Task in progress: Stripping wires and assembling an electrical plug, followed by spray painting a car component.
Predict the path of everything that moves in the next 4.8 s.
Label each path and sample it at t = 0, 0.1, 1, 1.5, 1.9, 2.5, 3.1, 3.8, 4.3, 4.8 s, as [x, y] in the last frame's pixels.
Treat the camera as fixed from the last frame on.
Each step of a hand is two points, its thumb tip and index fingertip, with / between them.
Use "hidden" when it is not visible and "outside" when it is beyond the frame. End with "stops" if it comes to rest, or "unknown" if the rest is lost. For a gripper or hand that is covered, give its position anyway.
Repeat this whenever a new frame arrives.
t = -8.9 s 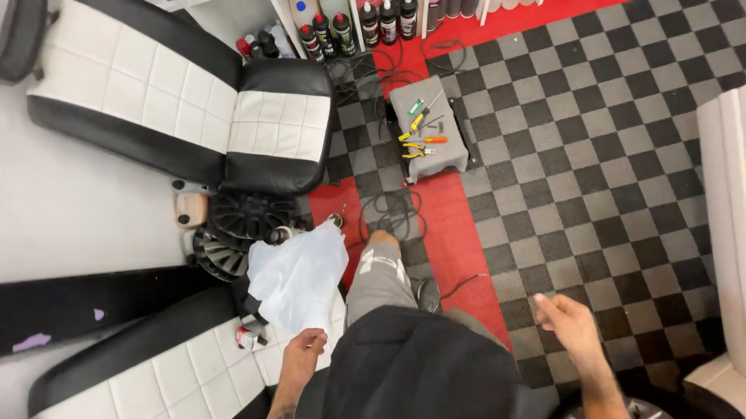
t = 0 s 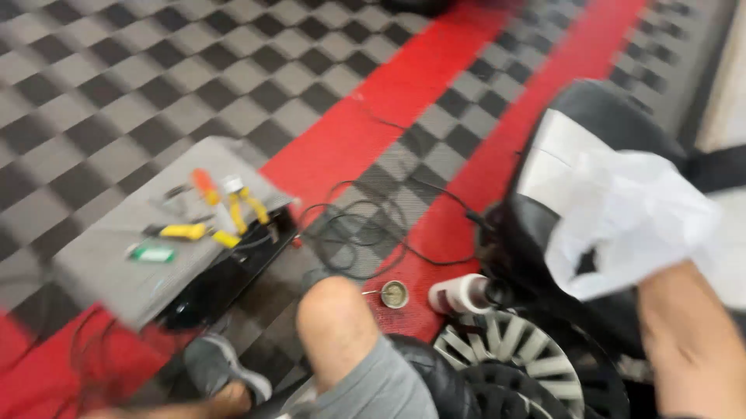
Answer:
gray and orange male plug: hidden hidden [557, 270] [208, 354] [180, 352] [206, 330] outside [106, 268] [33, 313] hidden
gray and orange female socket connector: hidden hidden hidden hidden hidden hidden [262, 236] [168, 277] [76, 327] [116, 285]
yellow-handled cutting pliers: [242, 203] [242, 203] [242, 203] [242, 203] [242, 203] [242, 203] [242, 203] [242, 203] [241, 194] [259, 199]

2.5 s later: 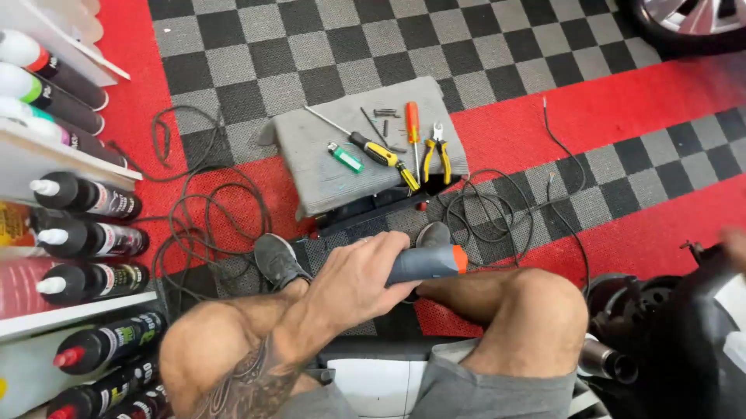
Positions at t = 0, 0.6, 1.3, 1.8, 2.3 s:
gray and orange male plug: [425, 263] [239, 211] [335, 157] [289, 168] hidden
gray and orange female socket connector: hidden [493, 206] [386, 194] [311, 196] [316, 170]
left hand: [412, 283]/[402, 253] [281, 218]/[252, 201] [350, 153]/[338, 148] [299, 164]/[298, 164] [321, 179]/[309, 161]
right hand: [647, 226]/[666, 181] [466, 219]/[465, 213] [383, 197]/[393, 169] [426, 152]/[440, 133] [424, 156]/[439, 132]

